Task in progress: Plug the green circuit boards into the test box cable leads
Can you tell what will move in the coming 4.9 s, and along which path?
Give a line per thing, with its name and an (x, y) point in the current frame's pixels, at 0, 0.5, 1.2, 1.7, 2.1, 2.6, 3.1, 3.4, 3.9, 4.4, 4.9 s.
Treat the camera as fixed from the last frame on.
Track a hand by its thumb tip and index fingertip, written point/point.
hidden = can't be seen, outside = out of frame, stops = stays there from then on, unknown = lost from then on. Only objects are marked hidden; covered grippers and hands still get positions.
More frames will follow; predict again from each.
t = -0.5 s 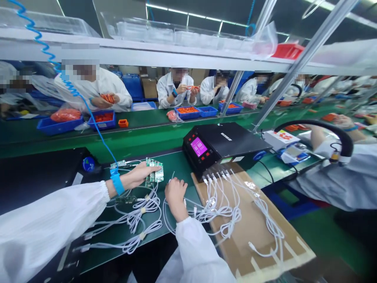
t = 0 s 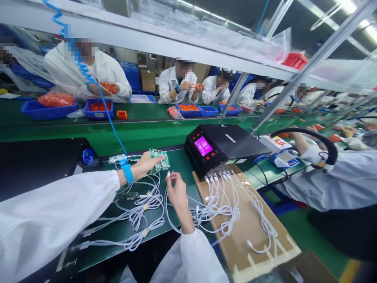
bunch of green circuit boards: (159, 160) (160, 161) (161, 161) (160, 160) (161, 162) (165, 162) (165, 163) (165, 163) (167, 163) stops
white test cable: (167, 193) (159, 192) (157, 189) (149, 195) stops
left hand: (170, 157)/(163, 157) (169, 157)/(162, 159) (168, 158)/(164, 157) (165, 157)/(162, 156) (165, 160)/(164, 160) (170, 164)/(170, 161) (173, 162)/(172, 162) stops
right hand: (168, 176)/(167, 175) (169, 176)/(168, 175) (169, 176)/(168, 174) (170, 169)/(168, 175) (171, 173)/(170, 173) (177, 162)/(175, 161) stops

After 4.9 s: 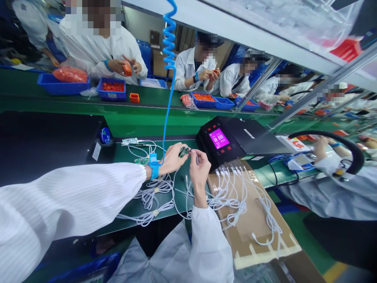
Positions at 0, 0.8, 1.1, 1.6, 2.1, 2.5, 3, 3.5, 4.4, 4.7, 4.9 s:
bunch of green circuit boards: (184, 151) (176, 155) (176, 160) (180, 169) (191, 169) (192, 180) (189, 159) stops
white test cable: hidden hidden hidden (193, 182) (209, 172) (220, 170) (201, 174) stops
left hand: (189, 153)/(190, 153) (184, 155)/(183, 151) (186, 160)/(183, 159) (188, 168)/(187, 167) (202, 167)/(198, 164) (204, 179)/(199, 172) (199, 154)/(193, 149) stops
right hand: (193, 151)/(191, 152) (190, 148)/(188, 148) (198, 164)/(194, 160) (191, 185)/(190, 186) (206, 176)/(206, 173) (220, 169)/(219, 170) (203, 176)/(198, 176) stops

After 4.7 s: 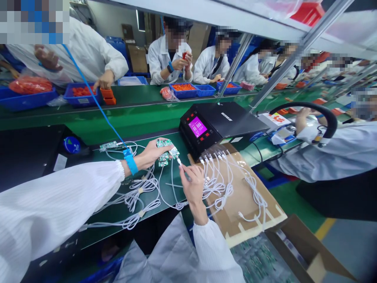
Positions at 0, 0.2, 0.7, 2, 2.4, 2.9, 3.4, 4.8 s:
white test cable: (181, 165) (181, 164) (181, 165) (181, 165) (180, 166) (179, 164) (176, 168) (174, 177)
left hand: (174, 145)/(171, 142) (175, 145)/(172, 143) (175, 145)/(172, 143) (177, 148)/(172, 143) (178, 151)/(173, 147) (172, 146)/(169, 146) (174, 148)/(170, 149) (176, 153)/(173, 154)
right hand: (182, 167)/(180, 165) (182, 168)/(179, 166) (181, 168)/(179, 166) (182, 168)/(179, 166) (181, 168)/(179, 168) (182, 167)/(181, 167) (180, 174)/(182, 168) (192, 176)/(193, 174)

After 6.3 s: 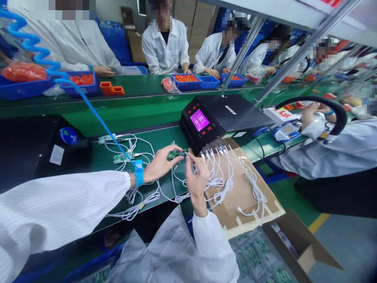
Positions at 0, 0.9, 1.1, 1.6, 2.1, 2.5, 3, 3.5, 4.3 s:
bunch of green circuit boards: (175, 155) (178, 158) (178, 158) (179, 159) (177, 157) (179, 158) (176, 156) (166, 147) (171, 166)
white test cable: (174, 171) (174, 171) (174, 171) (174, 171) (174, 171) (176, 170) (176, 170) (177, 169) (176, 179)
left hand: (184, 156)/(184, 152) (185, 159)/(188, 157) (185, 159)/(188, 156) (185, 160)/(189, 158) (183, 156)/(186, 153) (186, 158)/(188, 155) (183, 157)/(183, 153) (172, 145)/(172, 143) (176, 157)/(174, 152)
right hand: (189, 158)/(186, 154) (190, 159)/(187, 155) (189, 158)/(187, 155) (190, 159)/(187, 156) (187, 161)/(189, 157) (180, 170)/(179, 171) (178, 170)/(178, 172) (178, 167)/(178, 168) (202, 168)/(199, 167)

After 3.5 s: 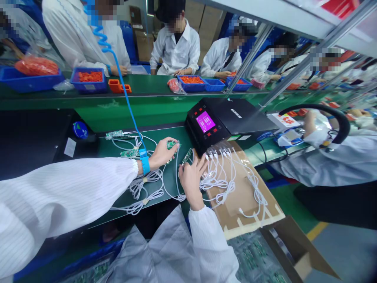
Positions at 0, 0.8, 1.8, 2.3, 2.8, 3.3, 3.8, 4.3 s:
bunch of green circuit boards: (172, 146) (176, 165) (176, 168) (177, 174) (180, 177) (186, 166) (192, 163) (192, 164)
white test cable: (182, 168) (181, 178) hidden hidden hidden hidden hidden hidden
white test cable: hidden (208, 170) (229, 178) (218, 187) (227, 173) (221, 180) (204, 178) (206, 178)
left hand: (179, 144)/(178, 142) (181, 156)/(180, 152) (186, 157)/(183, 157) (190, 168)/(186, 166) (193, 173)/(187, 170) (198, 161)/(190, 162) (205, 157)/(197, 159) (205, 157)/(197, 159)
right hand: (182, 166)/(182, 167) (206, 168)/(203, 167) (222, 176)/(222, 176) (210, 184)/(208, 181) (227, 172)/(226, 173) (216, 179)/(213, 176) (207, 184)/(203, 182) (208, 182)/(203, 181)

